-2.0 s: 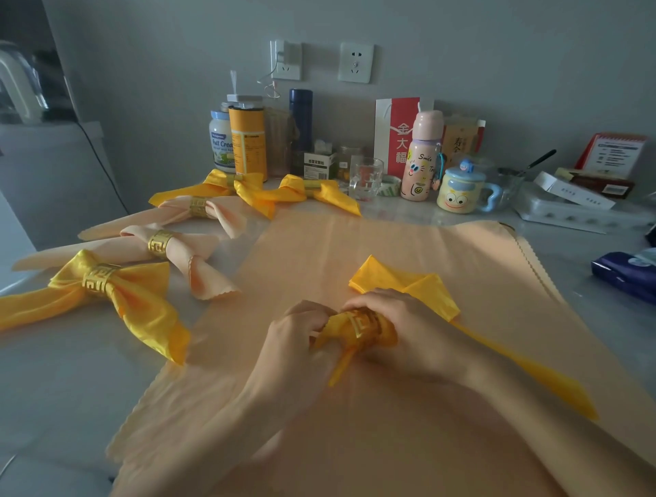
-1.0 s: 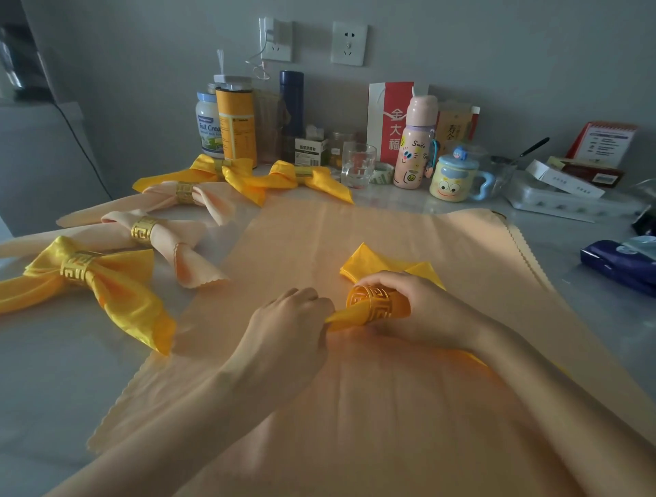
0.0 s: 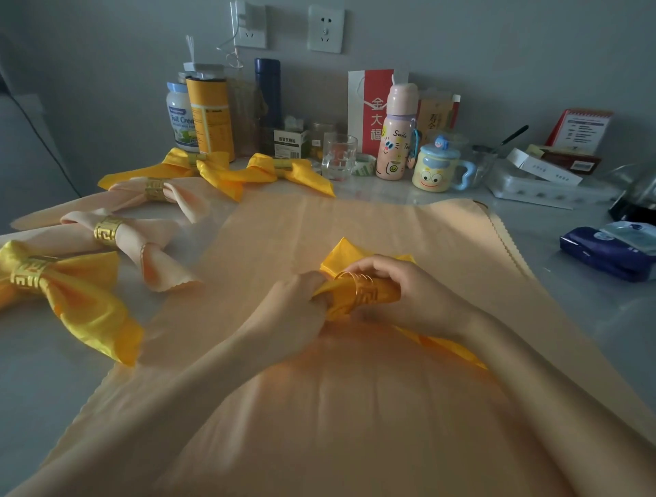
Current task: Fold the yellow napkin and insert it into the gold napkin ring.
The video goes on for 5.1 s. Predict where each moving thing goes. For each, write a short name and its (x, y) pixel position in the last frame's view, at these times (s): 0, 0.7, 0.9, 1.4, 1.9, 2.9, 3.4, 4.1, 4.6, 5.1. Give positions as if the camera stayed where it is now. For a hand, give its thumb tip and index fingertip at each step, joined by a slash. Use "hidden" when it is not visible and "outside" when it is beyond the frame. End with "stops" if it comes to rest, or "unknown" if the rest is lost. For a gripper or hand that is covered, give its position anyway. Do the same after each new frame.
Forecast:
gold napkin ring: (361, 290) (360, 286) (353, 287) (357, 296) (351, 290) (364, 277) (366, 282) (365, 284) (381, 273) (387, 274)
left hand: (325, 291)/(333, 305) (351, 267)/(337, 282) (339, 268)/(335, 283) (347, 298)/(339, 296) (338, 289)/(326, 302) (324, 289)/(325, 288) (348, 275)/(332, 280) (347, 285)/(356, 287) (347, 271)/(351, 275) (351, 278)/(349, 287)
right hand: (351, 315)/(340, 275) (355, 307)/(345, 258) (367, 334)/(343, 263) (356, 288)/(349, 279) (356, 310)/(338, 267) (356, 288)/(352, 258) (358, 302)/(352, 263) (360, 307)/(346, 263) (370, 295)/(361, 252) (376, 298)/(362, 255)

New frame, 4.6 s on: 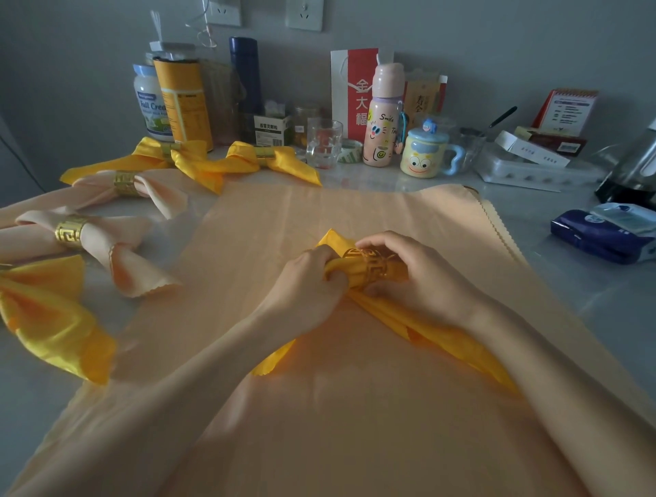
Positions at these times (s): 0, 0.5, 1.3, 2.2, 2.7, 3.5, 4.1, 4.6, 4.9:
yellow satin napkin: (361, 290) (358, 288) (351, 288) (351, 282) (355, 290) (352, 295) (353, 297) (349, 295) (347, 292)
gold napkin ring: (373, 265) (380, 267) (381, 269) (371, 261) (361, 264) (352, 255) (351, 263) (351, 257) (354, 253)
left hand: (337, 266)/(342, 269) (342, 273)/(340, 282) (338, 245)/(333, 279) (345, 247)/(353, 232) (340, 243)/(356, 234) (359, 267)/(363, 246) (362, 278)/(348, 271) (360, 263)/(355, 266) (361, 257)/(359, 266)
right hand: (362, 289)/(351, 244) (369, 292)/(352, 248) (356, 296)/(350, 252) (358, 287)/(361, 241) (367, 282)/(348, 240) (363, 273)/(369, 259) (362, 273)/(361, 256) (365, 267)/(356, 253) (357, 256)/(354, 261)

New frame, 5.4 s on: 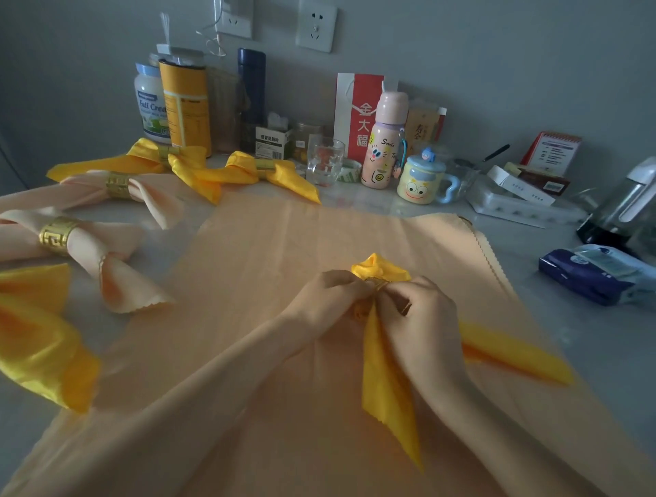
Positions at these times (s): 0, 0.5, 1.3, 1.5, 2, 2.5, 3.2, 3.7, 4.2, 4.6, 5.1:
yellow satin napkin: (375, 328) (383, 325) (393, 338) (396, 336) (396, 323) (401, 307) (363, 304) (365, 295) (356, 301) (356, 304) (391, 307)
left hand: (372, 283)/(371, 298) (387, 280)/(361, 299) (391, 282)/(369, 302) (388, 277)/(371, 285) (372, 286)/(375, 280) (370, 275)/(371, 276) (348, 254)/(336, 293) (338, 240)/(331, 276) (345, 237)/(330, 273) (386, 290)/(366, 291) (361, 284)/(359, 286)
right hand: (380, 290)/(371, 291) (388, 292)/(375, 290) (382, 283)/(399, 316) (378, 286)/(394, 313) (383, 293)/(390, 302) (394, 270)/(408, 294) (410, 256)/(398, 244) (405, 265)/(400, 260) (358, 303)/(363, 266) (359, 309)/(376, 233) (404, 287)/(390, 265)

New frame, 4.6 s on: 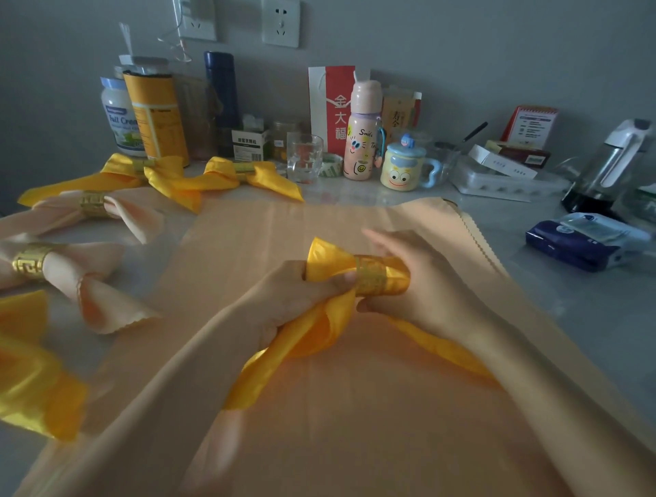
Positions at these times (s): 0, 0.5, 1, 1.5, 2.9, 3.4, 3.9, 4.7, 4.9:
yellow satin napkin: (343, 297) (379, 297) (385, 294) (383, 284) (343, 285) (339, 304) (344, 297) (361, 282) (358, 283)
gold napkin ring: (370, 276) (362, 278) (367, 279) (364, 266) (366, 281) (364, 292) (369, 285) (364, 265) (362, 271)
left hand: (370, 280)/(353, 284) (347, 277)/(346, 280) (344, 285)/(350, 287) (350, 283)/(355, 283) (343, 298)/(339, 312) (348, 294)/(353, 314) (351, 287)/(355, 295) (347, 267)/(352, 275) (351, 272)/(348, 275)
right hand: (348, 302)/(357, 224) (389, 275)/(374, 254) (390, 285)/(379, 244) (394, 266)/(383, 239) (344, 304)/(345, 249) (350, 316)/(338, 262) (348, 316)/(339, 266) (382, 279)/(384, 248) (378, 272)/(382, 245)

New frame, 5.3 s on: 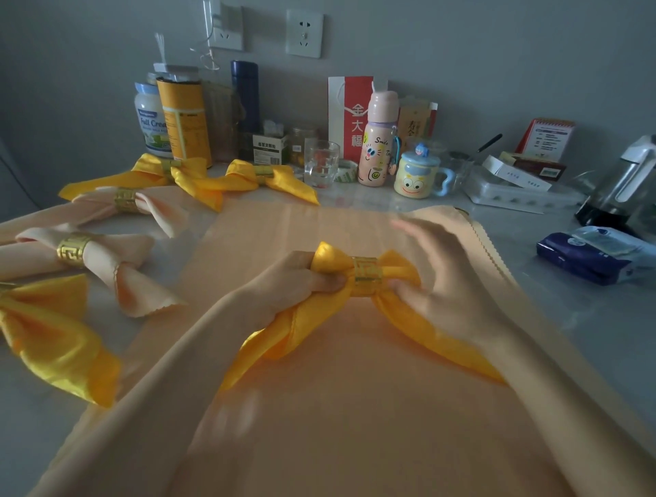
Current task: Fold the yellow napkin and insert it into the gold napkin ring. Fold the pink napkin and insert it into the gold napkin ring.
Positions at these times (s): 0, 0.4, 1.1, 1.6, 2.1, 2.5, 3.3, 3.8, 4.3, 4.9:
yellow satin napkin: (354, 287) (352, 287) (332, 256) (188, 255) (269, 228) (503, 232) (477, 205) (488, 204) stops
gold napkin ring: (366, 277) (377, 280) (332, 242) (190, 242) (276, 216) (508, 230) (488, 203) stops
bunch of gold napkin rings: hidden hidden hidden hidden hidden hidden (465, 224) (480, 227) (570, 295) (581, 295)
left hand: (347, 280)/(355, 276) (344, 289)/(355, 285) (303, 251)/(310, 246) (151, 262)/(157, 268) (166, 259)/(185, 256) (396, 254)/(398, 253) (446, 253)/(432, 259) (451, 229)/(437, 223) (500, 310)/(495, 288) outside/(523, 431)
right hand: (381, 276)/(388, 218) (367, 300)/(355, 263) (352, 266)/(338, 259) (211, 248)/(203, 244) (293, 220)/(289, 219) (529, 237)/(522, 236) (509, 207)/(519, 197) (485, 228)/(495, 233) (572, 293)/(563, 287) (523, 392)/(497, 376)

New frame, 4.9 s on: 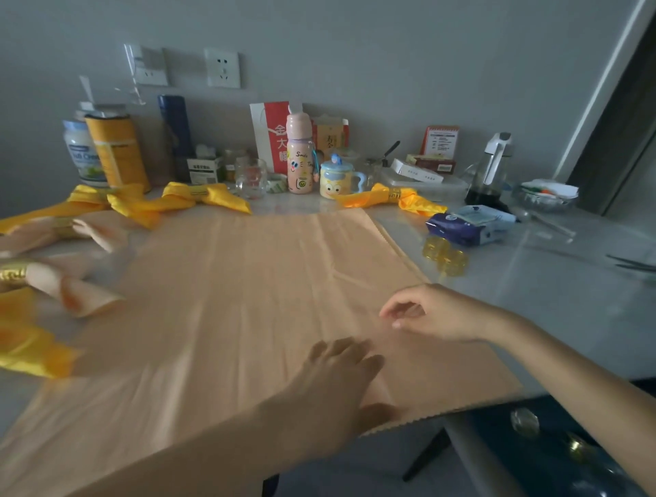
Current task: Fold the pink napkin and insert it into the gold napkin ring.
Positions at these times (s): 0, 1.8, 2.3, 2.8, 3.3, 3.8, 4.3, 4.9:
pink napkin: (261, 318) (307, 365) (314, 356) (320, 353) (314, 348) (302, 328) (309, 305) (315, 345)
right hand: (391, 322)/(377, 316) (377, 305)/(375, 306) unknown

